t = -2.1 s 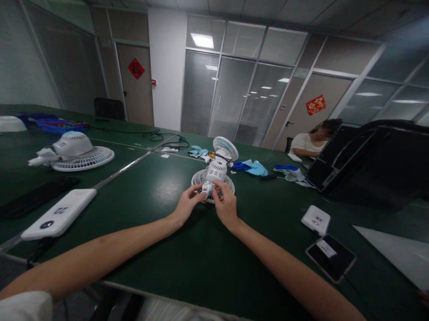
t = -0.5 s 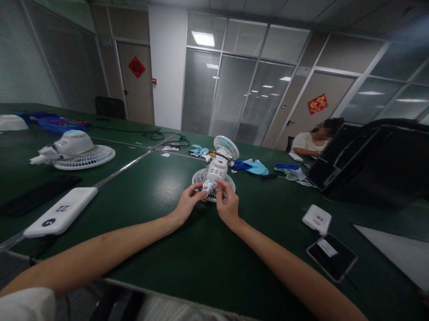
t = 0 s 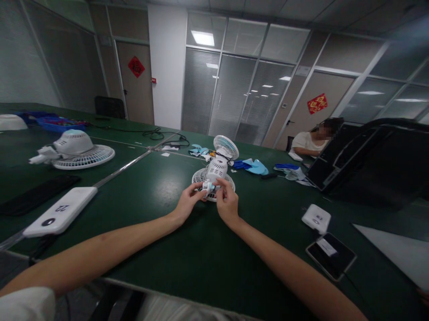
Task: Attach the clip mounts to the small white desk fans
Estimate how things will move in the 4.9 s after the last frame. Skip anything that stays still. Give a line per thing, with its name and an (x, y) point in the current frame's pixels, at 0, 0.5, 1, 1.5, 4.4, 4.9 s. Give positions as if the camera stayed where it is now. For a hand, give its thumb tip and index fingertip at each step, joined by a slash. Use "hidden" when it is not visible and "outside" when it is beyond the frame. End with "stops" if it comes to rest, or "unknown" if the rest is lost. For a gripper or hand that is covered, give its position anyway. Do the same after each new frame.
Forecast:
small white desk fan: (216, 176) (216, 176) (216, 176) (216, 176) (168, 155) (180, 158)
small light blue knob: (212, 187) (212, 186) (212, 186) (212, 187) (166, 172) hidden
left hand: (208, 192)/(207, 185) (207, 191)/(207, 185) (207, 191)/(207, 185) (208, 193)/(205, 179) (163, 162)/(156, 157) (166, 163)/(161, 156)

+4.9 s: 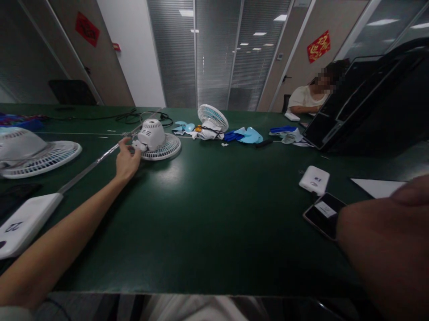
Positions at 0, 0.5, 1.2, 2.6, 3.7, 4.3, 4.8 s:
small white desk fan: (156, 141) (166, 144) (228, 176) (227, 177) stops
left hand: (139, 150)/(131, 142) (155, 154)/(154, 157) (206, 196)/(207, 187) (200, 190)/(205, 188) (202, 199)/(208, 187) stops

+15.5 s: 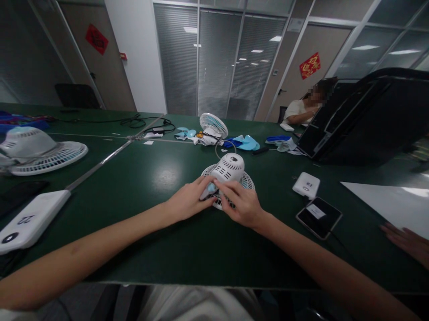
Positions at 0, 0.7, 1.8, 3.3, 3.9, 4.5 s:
small white desk fan: (228, 178) (158, 145) (134, 140) stops
small light blue knob: (211, 188) (140, 149) (123, 143) (142, 158) stops
left hand: (214, 198)/(217, 181) (148, 152)/(143, 147) (127, 147)/(122, 140) (132, 148)/(127, 153) stops
right hand: (224, 199)/(216, 184) (227, 199)/(217, 187) (225, 200)/(216, 190) (224, 202)/(215, 195) (214, 210)/(208, 191) unknown

